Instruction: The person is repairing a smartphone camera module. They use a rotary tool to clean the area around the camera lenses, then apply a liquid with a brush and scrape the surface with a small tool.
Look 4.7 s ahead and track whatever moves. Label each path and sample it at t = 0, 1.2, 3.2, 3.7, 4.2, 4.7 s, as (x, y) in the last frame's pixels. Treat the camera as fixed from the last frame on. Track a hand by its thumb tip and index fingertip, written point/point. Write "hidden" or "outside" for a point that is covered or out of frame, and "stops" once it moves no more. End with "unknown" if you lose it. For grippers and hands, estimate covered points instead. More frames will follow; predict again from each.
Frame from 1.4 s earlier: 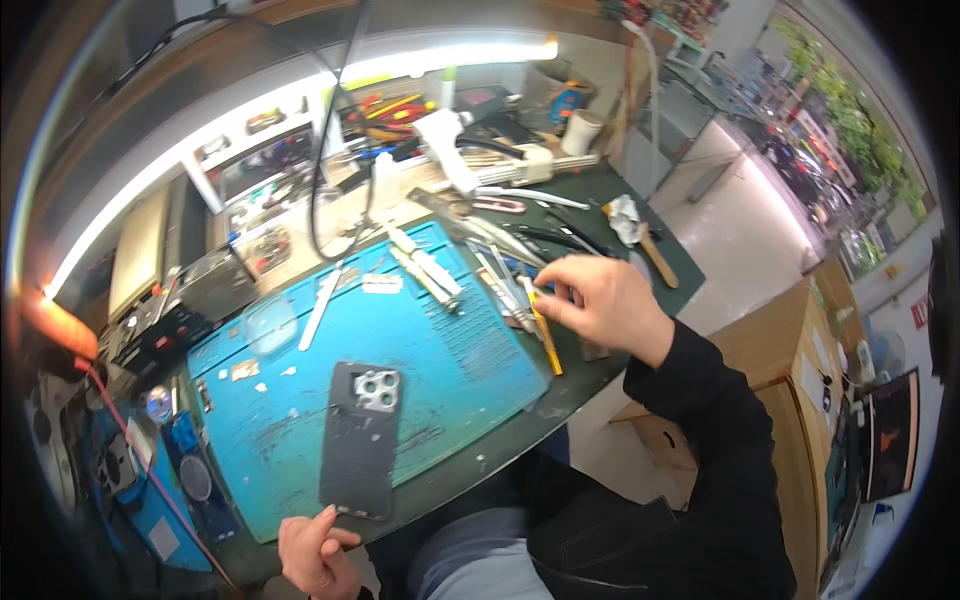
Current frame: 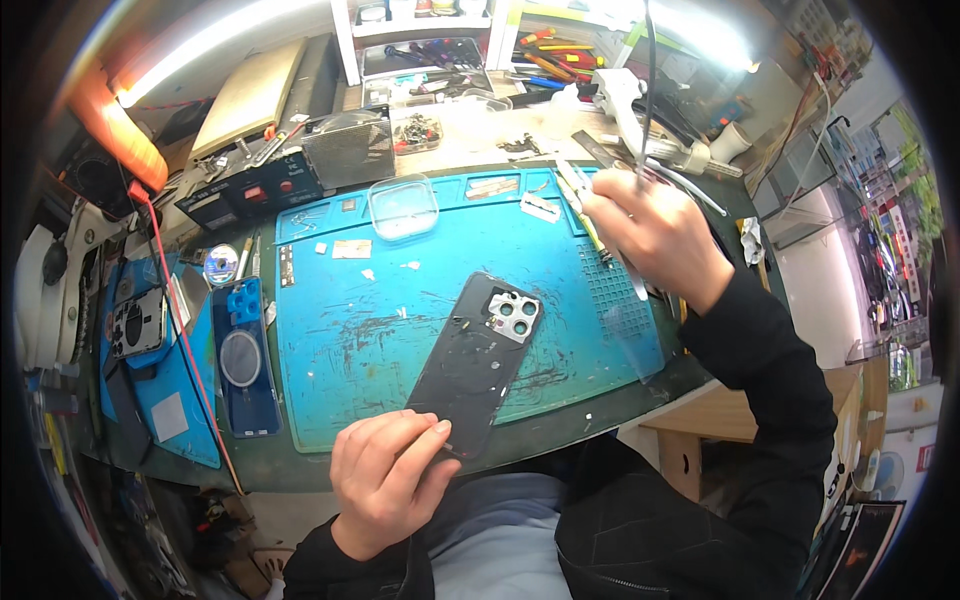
black phone back cover: (474, 364) (487, 370) (464, 354) stops
yellow-handled craft knife: hidden (682, 287) (626, 372) (594, 406) (588, 406) (591, 393)
flat silver scalpel: (633, 274) (612, 339) (600, 298) stops
left hand: (451, 455)/(446, 424) (464, 457)/(459, 403) (421, 440)/(413, 357) (445, 432)/(465, 373) (457, 414)/(479, 366) (452, 414)/(463, 357)
right hand: (606, 218)/(592, 203) (597, 340)/(594, 301) (638, 396)/(618, 374) (564, 412)/(556, 379) (567, 410)/(548, 385) (572, 403)/(554, 380)

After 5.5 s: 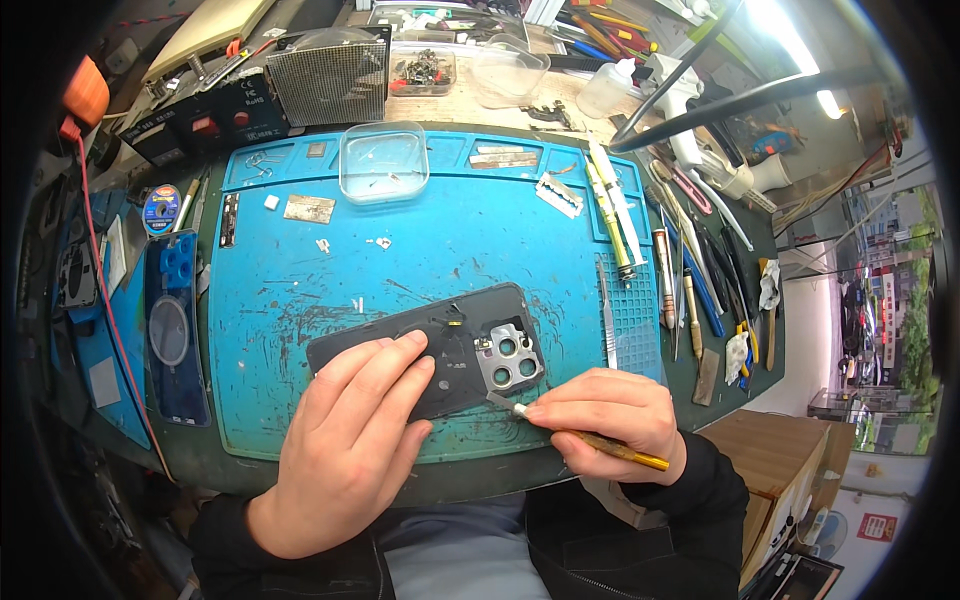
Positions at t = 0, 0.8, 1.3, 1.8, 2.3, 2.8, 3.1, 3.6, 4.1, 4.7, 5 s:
black phone back cover: (427, 355) (427, 355) (427, 355) (427, 356) (428, 358) (439, 376) (439, 370) (321, 319) (235, 13) outside outside
yellow-handled craft knife: (579, 433) (580, 431) (579, 430) (577, 431) (582, 435) (629, 405) (655, 387) (702, 409) stops
right hand: (556, 436)/(532, 412) (557, 433)/(533, 411) (556, 434)/(531, 409) (551, 434)/(529, 409) (548, 430)/(528, 404) (602, 372)/(595, 347) (644, 337)/(630, 281) (652, 333)/(666, 282) (631, 304)/(642, 251) (546, 304)/(562, 303) (591, 296)/(615, 286)

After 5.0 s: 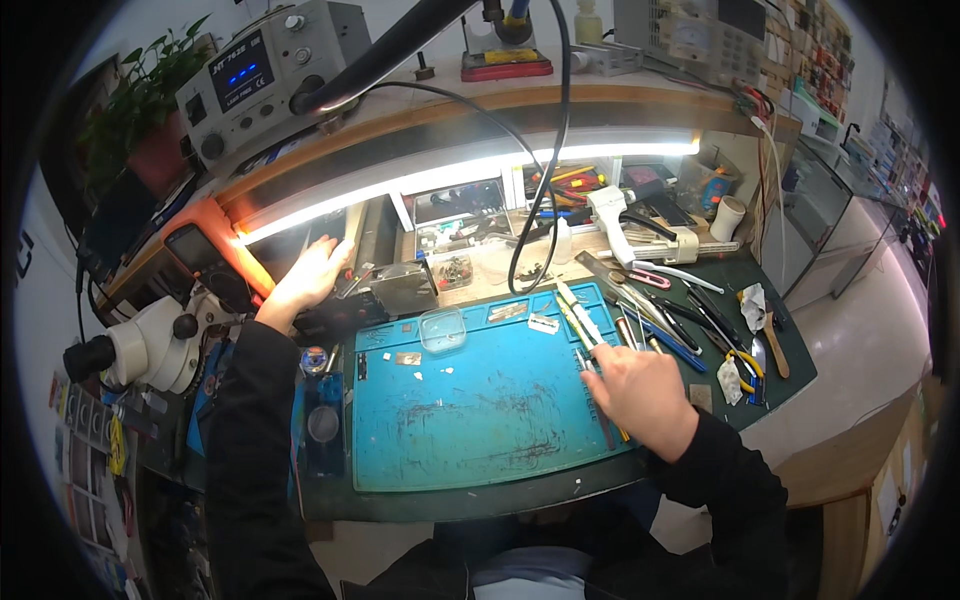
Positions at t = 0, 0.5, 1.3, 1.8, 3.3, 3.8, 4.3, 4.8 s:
left hand: (351, 248)/(338, 243) (343, 323)/(338, 248) (334, 322)/(326, 252) (346, 316)/(342, 248) (335, 319)/(333, 249) (338, 319)/(332, 251) (339, 321)/(333, 252) (339, 233)/(322, 224)
right hand: (588, 379)/(604, 367) (517, 367)/(528, 351) (580, 403)/(603, 396) (584, 272)/(597, 275) (582, 296)/(595, 291) (579, 299)/(585, 293) (583, 294)/(591, 298) (573, 299)/(584, 296)

